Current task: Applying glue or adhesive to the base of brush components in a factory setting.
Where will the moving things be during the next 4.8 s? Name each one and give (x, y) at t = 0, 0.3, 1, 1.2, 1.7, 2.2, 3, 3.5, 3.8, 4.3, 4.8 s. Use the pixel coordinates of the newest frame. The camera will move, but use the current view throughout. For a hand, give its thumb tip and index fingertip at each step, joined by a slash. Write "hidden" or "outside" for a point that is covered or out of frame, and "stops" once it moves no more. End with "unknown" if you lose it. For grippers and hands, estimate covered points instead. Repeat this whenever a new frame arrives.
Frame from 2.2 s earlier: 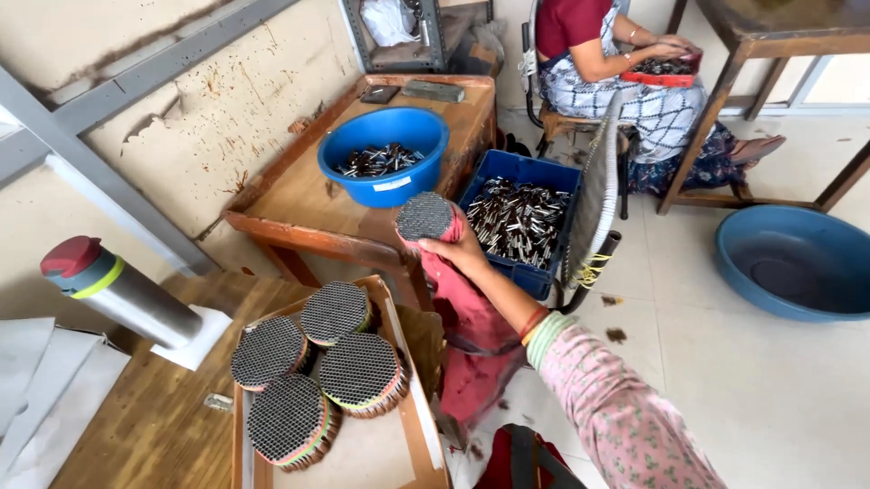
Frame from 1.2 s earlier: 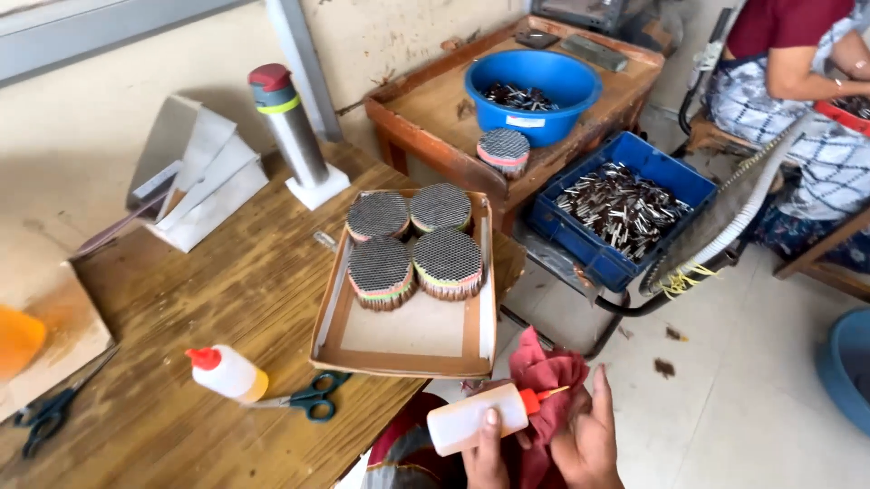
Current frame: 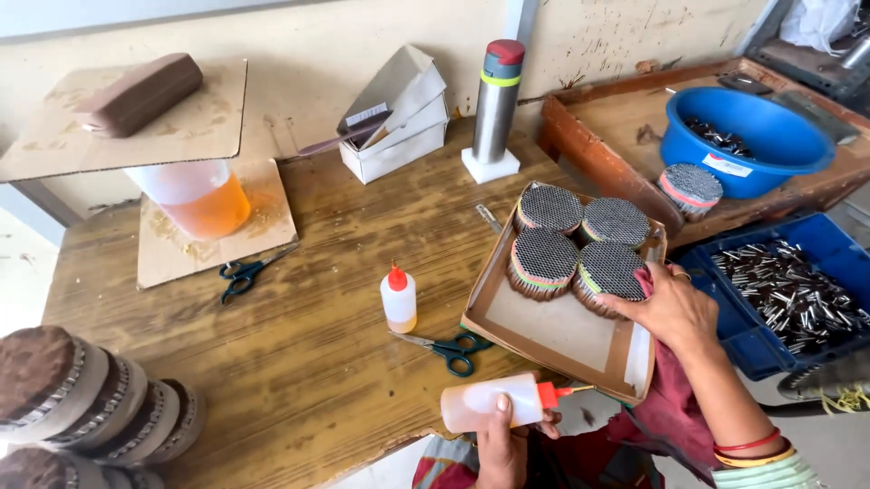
brush bundle with green and pink bands: (609, 277) (658, 280) (716, 448) (761, 464) (805, 466) outside stops
glue squeeze bottle with red nozzle: (498, 403) (499, 398) (599, 421) (627, 434) (632, 452) (637, 467) (645, 444) (657, 445) (659, 442) (664, 465) (678, 467)
red cloth rag: (673, 401) (711, 398) (757, 443) (780, 450) (786, 468) outside outside outside outside outside outside
left hand: (500, 396)/(533, 378) (507, 391)/(540, 372) (607, 415)/(625, 402) (632, 425)/(651, 415) (644, 448)/(657, 436) (645, 464)/(670, 463) (640, 434)/(678, 450) (653, 432)/(689, 454) (655, 431)/(692, 455) (685, 467)/(687, 479) (703, 472)/(708, 481)
right hand: (601, 301)/(649, 264) (660, 315)/(709, 264) outside/(721, 421) outside/(769, 432) outside/(754, 456) outside/(826, 487) outside outside outside outside outside

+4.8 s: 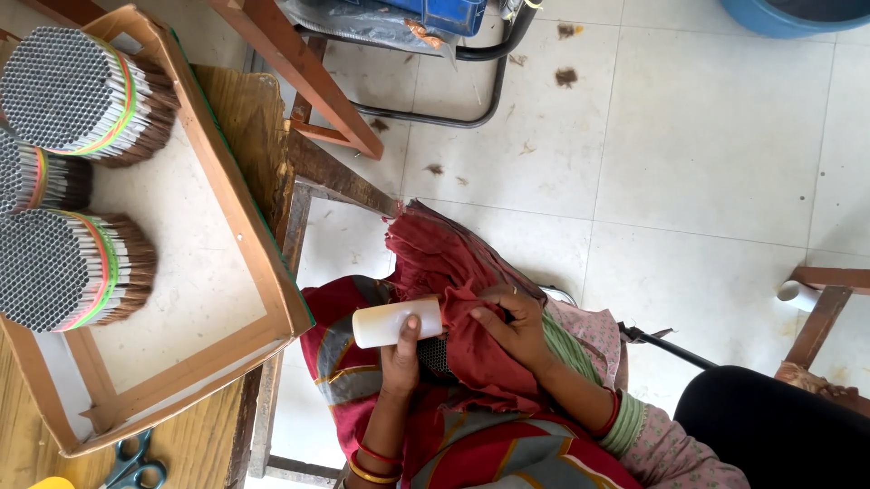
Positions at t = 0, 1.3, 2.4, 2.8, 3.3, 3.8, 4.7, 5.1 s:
brush bundle with green and pink bands: (434, 355) (430, 381) (446, 358) (466, 325) (466, 313) stops
glue squeeze bottle with red nozzle: (398, 322) (355, 319) (344, 339) (411, 388) (431, 388) (461, 395) (462, 399) (463, 404)
red cloth rag: (469, 299) (456, 282) (437, 264) (451, 252) (454, 244) stops
left hand: (411, 316)/(428, 305) (341, 315)/(386, 298) (327, 340)/(375, 314) (429, 381)/(423, 340) (463, 371)/(436, 335) (486, 371)/(455, 336) (491, 378)/(457, 344) (493, 381)/(457, 345)
right hand: (478, 311)/(478, 302) (483, 381)/(461, 286) (462, 362)/(470, 281) (465, 348)/(475, 275) (464, 351)/(471, 277) (469, 332)/(470, 279) (468, 342)/(470, 274) (468, 344)/(471, 274)

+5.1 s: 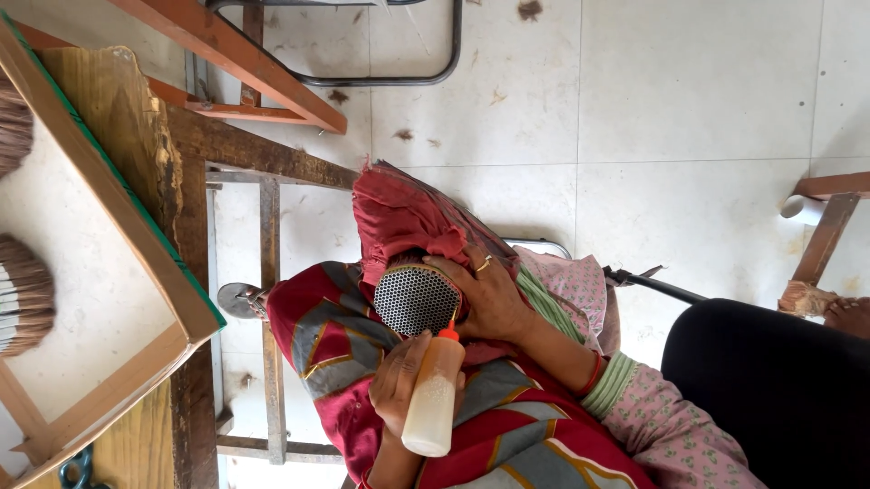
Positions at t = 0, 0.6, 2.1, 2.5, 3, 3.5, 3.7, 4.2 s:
glue squeeze bottle with red nozzle: (435, 394) (436, 395) (434, 403) (416, 396) (434, 377) (436, 380) (431, 386) (433, 387)

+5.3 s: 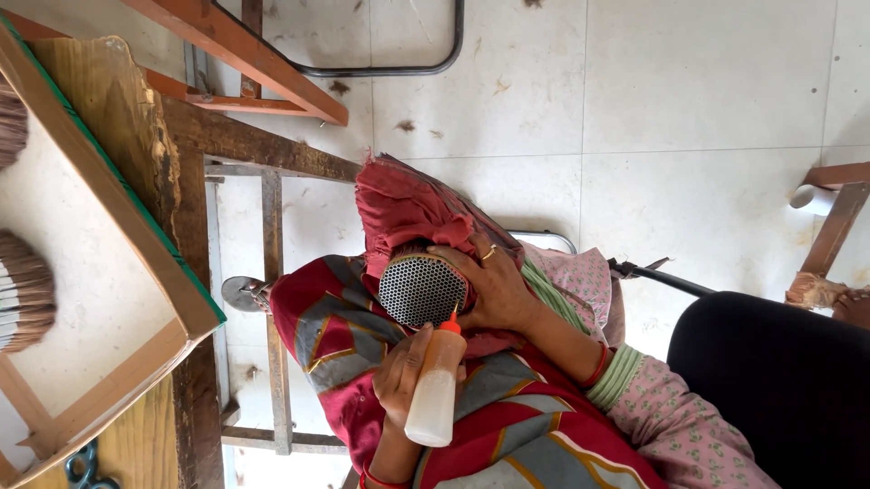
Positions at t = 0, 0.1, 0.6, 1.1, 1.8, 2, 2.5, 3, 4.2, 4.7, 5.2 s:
glue squeeze bottle with red nozzle: (436, 386) (435, 385) (434, 388) (433, 391) (436, 393) (439, 393) (443, 390) (417, 371) (436, 370) stops

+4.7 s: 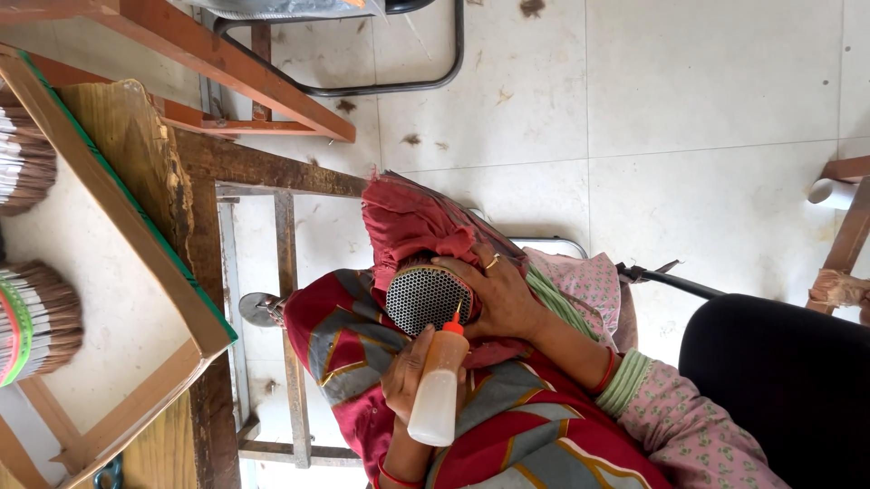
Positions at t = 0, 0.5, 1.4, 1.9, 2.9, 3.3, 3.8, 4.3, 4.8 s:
glue squeeze bottle with red nozzle: (439, 386) (439, 389) (437, 394) (436, 396) (435, 400) (433, 404) (435, 406) (408, 378) (426, 358)
left hand: (464, 362)/(430, 332) (463, 364)/(430, 337) (464, 369)/(425, 339) (462, 371)/(426, 342) (461, 375)/(422, 340) (457, 378)/(421, 343) (461, 380)/(422, 346) (439, 362)/(407, 324) (452, 334)/(424, 309)

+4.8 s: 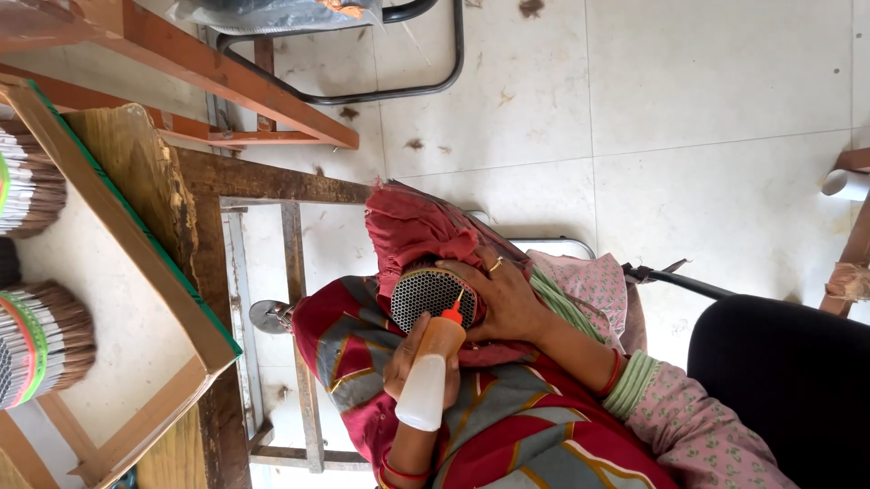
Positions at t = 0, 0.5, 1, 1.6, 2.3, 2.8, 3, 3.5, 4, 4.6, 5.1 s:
glue squeeze bottle with red nozzle: (430, 371) (431, 374) (431, 378) (432, 378) (431, 385) (430, 386) (432, 383) (431, 387) stops
left hand: (455, 348)/(427, 322) (455, 350)/(431, 326) (454, 351)/(432, 327) (455, 355)/(431, 330) (457, 361)/(426, 331) (455, 364)/(427, 333) (457, 361)/(427, 332) (456, 364)/(429, 335) (455, 365)/(426, 335) stops
right hand: (454, 338)/(443, 263) (454, 337)/(445, 261) (454, 336)/(444, 259) (455, 335)/(445, 258) (456, 334)/(447, 255) (457, 332)/(449, 253) (457, 332)/(449, 252) stops

